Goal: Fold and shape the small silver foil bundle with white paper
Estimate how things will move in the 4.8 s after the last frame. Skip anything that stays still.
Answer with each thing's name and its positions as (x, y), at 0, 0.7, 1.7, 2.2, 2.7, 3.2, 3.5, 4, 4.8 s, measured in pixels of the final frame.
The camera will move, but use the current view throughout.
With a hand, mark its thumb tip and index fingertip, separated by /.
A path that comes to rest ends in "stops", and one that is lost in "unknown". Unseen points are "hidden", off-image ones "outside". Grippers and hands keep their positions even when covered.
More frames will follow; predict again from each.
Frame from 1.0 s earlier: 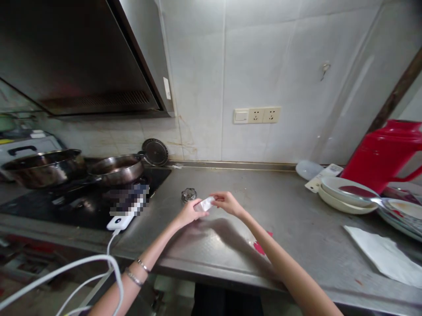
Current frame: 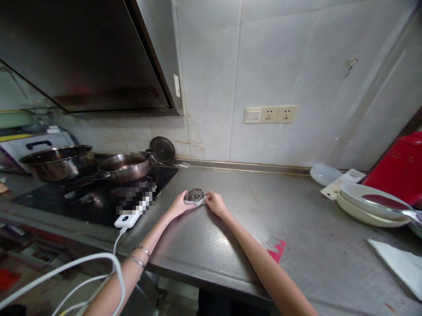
small shiny faceted glass dish: (195, 195) (195, 195) (231, 192) (257, 204) stops
small folded white paper: (194, 203) (196, 203) (229, 200) (254, 213) (252, 214) (251, 214) (252, 214) (253, 214) (254, 198)
left hand: (195, 207)/(191, 192) (195, 205)/(195, 194) (225, 201)/(225, 187) (249, 213)/(250, 199) (248, 213)/(248, 201) (247, 214)/(248, 202) (248, 215)/(247, 200) (247, 216)/(240, 192) (252, 200)/(253, 201)
right hand: (207, 201)/(204, 197) (200, 204)/(199, 192) (234, 201)/(233, 188) (260, 215)/(258, 200) (258, 215)/(256, 199) (258, 216)/(256, 200) (259, 216)/(258, 202) (263, 209)/(264, 212) (261, 201)/(260, 200)

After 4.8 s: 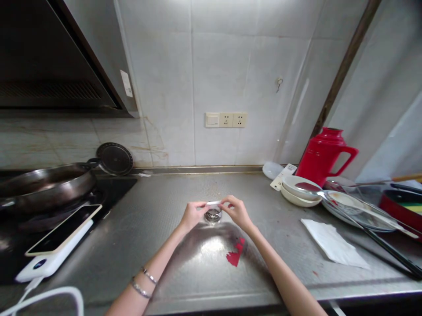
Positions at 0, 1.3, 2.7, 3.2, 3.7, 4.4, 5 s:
small shiny faceted glass dish: (212, 215) (209, 210) (207, 210) (207, 210) (207, 209) (210, 209) (209, 206)
small folded white paper: (213, 203) (212, 211) (208, 210) (207, 211) (209, 208) stops
left hand: (211, 206)/(212, 206) (215, 222)/(208, 200) (213, 224)/(209, 203) (213, 223)/(209, 202) (212, 221)/(209, 200) (212, 221)/(212, 199) (213, 217)/(208, 195)
right hand: (219, 205)/(219, 204) (218, 217)/(218, 219) (213, 217)/(211, 217) (213, 218)/(212, 220) (217, 217)/(215, 213) (221, 219)/(215, 218) (217, 216)/(212, 214)

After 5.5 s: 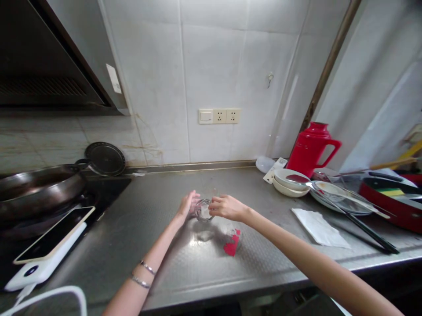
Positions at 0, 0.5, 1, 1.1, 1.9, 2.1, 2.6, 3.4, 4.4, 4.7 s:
small folded white paper: (205, 212) (197, 210) (201, 209) (201, 208) (200, 207) (204, 207) (202, 208) (198, 204) stops
right hand: (213, 215)/(213, 215) (206, 211)/(206, 214) (210, 216)/(209, 216) (211, 215)/(208, 214) (204, 218)/(199, 213) (212, 215)/(207, 216) (211, 212)/(214, 214) (201, 215)/(197, 213) (203, 217)/(198, 213) (199, 215)/(196, 212)

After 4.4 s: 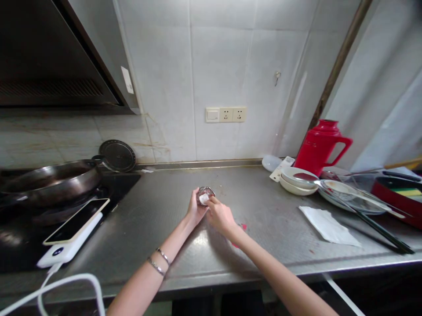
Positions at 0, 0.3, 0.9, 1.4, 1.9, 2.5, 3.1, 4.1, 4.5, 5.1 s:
small shiny faceted glass dish: (206, 196) (207, 196) (207, 205) (207, 198) (206, 198) (208, 202) (211, 201) (211, 198) (210, 198) (209, 203)
small folded white paper: (204, 199) (204, 199) (210, 207) (207, 200) (204, 201) (209, 203) (208, 202) (211, 198) (207, 199) (211, 205)
left hand: (199, 188)/(208, 192) (200, 189)/(208, 193) (207, 190)/(216, 197) (203, 189)/(209, 192) (199, 189)/(207, 193) (206, 190)/(211, 194) (205, 190)/(213, 195) (206, 189)/(212, 192) (203, 190)/(211, 194) (206, 188)/(215, 196)
right hand: (210, 210)/(205, 206) (206, 208)/(203, 205) (217, 211)/(218, 212) (218, 207)/(212, 206) (206, 209)/(202, 207) (218, 206)/(218, 207) (211, 214)/(208, 209) (223, 204)/(218, 206) (209, 211)/(206, 207) (220, 207)/(220, 209)

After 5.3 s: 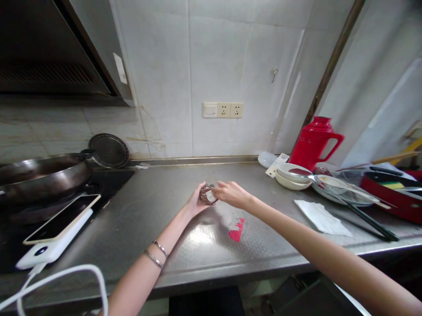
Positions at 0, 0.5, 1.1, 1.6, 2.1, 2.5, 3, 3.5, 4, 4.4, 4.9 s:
small folded white paper: (210, 196) (203, 193) (209, 196) (208, 197) (203, 196) (205, 188) (217, 179) (203, 185) (202, 190) (204, 190) (208, 187)
right hand: (220, 196)/(220, 199) (208, 205)/(204, 204) (218, 201)/(215, 202) (220, 200)/(215, 201) (204, 206)/(198, 204) (209, 187)/(206, 188) (221, 176)/(219, 180) (209, 186)/(207, 186) (211, 193)/(203, 191) (214, 192)/(205, 190) (216, 191)/(208, 190)

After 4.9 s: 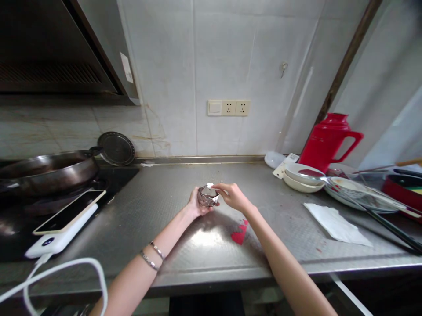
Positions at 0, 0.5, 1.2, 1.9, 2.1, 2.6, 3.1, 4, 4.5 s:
small shiny faceted glass dish: (208, 196) (204, 192) (201, 191) (206, 195) (208, 198) (212, 200) (208, 193) (201, 189) hidden
small folded white paper: (210, 186) (210, 184) (202, 190) (200, 190) (202, 190) (207, 187) (211, 183) (202, 190) (203, 187)
left hand: (204, 188)/(215, 193) (197, 186)/(209, 188) (196, 184)/(204, 186) (198, 185)/(206, 191) (200, 184)/(213, 195) (203, 184)/(218, 199) (198, 183)/(213, 190) (195, 184)/(203, 184) unknown
right hand: (218, 190)/(210, 188) (218, 190)/(211, 187) (211, 199)/(199, 193) (209, 200)/(198, 193) (212, 196)/(200, 193) (216, 194)/(206, 189) (224, 191)/(209, 186) (211, 198)/(200, 192) (214, 197)/(202, 190)

